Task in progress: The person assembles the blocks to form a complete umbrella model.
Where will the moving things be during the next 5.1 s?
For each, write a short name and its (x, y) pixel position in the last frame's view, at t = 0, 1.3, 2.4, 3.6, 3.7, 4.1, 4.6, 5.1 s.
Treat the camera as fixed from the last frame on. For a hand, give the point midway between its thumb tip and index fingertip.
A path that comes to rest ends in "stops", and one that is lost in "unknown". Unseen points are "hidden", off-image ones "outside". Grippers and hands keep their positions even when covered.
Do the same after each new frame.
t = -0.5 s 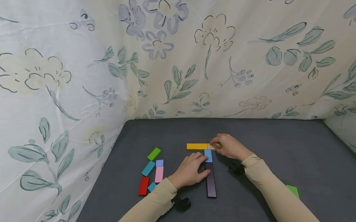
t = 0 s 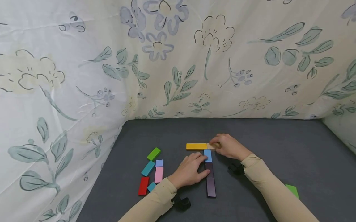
short yellow block: hidden (270, 188) (270, 188) (270, 187) (270, 185) (264, 169) (251, 153) (239, 146)
right hand: (215, 148) (243, 157) (270, 193) (271, 193) (271, 191) (265, 173) (253, 156) (240, 148)

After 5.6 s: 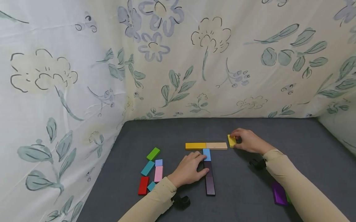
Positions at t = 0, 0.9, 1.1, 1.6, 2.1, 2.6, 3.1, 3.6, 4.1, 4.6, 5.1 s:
bright purple block: (279, 194) (279, 194) (279, 194) (279, 194) (279, 194) (279, 194) (279, 194) (278, 195) (274, 186) (266, 175) (261, 170)
right hand: (233, 143) (231, 143) (231, 143) (230, 142) (230, 142) (234, 141) (256, 167) (272, 191) (271, 188) (263, 177) (258, 171)

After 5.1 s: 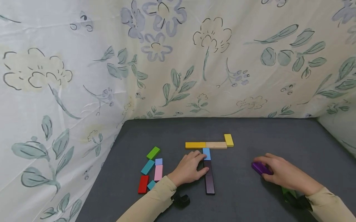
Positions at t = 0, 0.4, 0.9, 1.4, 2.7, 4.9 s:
bright purple block: (261, 169) (255, 157) (241, 142) (231, 130) (221, 128) (221, 129)
right hand: (259, 170) (252, 157) (240, 143) (230, 130) (222, 128) (223, 129)

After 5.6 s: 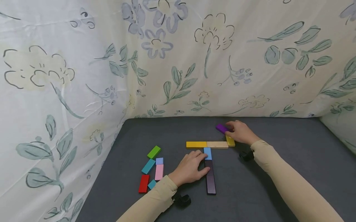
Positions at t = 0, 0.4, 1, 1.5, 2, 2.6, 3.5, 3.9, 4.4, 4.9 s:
green block: hidden (291, 194) (291, 194) (291, 192) (287, 185) (272, 169) (235, 138) (227, 129) (216, 122) (209, 121)
right hand: (228, 129) (245, 140) (276, 165) (287, 188) (283, 189) (269, 170) (239, 140) (229, 130) (219, 122) (212, 120)

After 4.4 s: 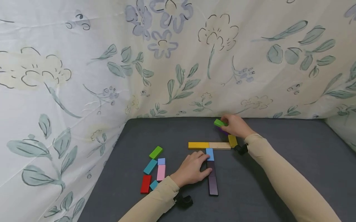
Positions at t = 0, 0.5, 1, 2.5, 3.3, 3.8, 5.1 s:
green block: (220, 124) (212, 122) stops
right hand: (223, 124) (214, 122) (216, 125) (218, 124) (219, 124) (218, 124) (221, 154)

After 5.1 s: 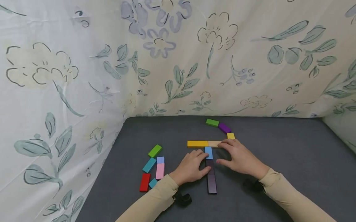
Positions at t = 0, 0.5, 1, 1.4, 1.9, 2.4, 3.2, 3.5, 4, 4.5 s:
green block: (155, 150) (155, 150) (155, 150) (155, 150) (155, 150) (156, 147) (157, 144) (157, 147) (168, 143) (182, 137)
left hand: (211, 163) (211, 163) (211, 163) (210, 162) (204, 160) (164, 146) (160, 144) (160, 147) (172, 144) (185, 139)
right hand: (219, 153) (209, 162) (208, 154) stops

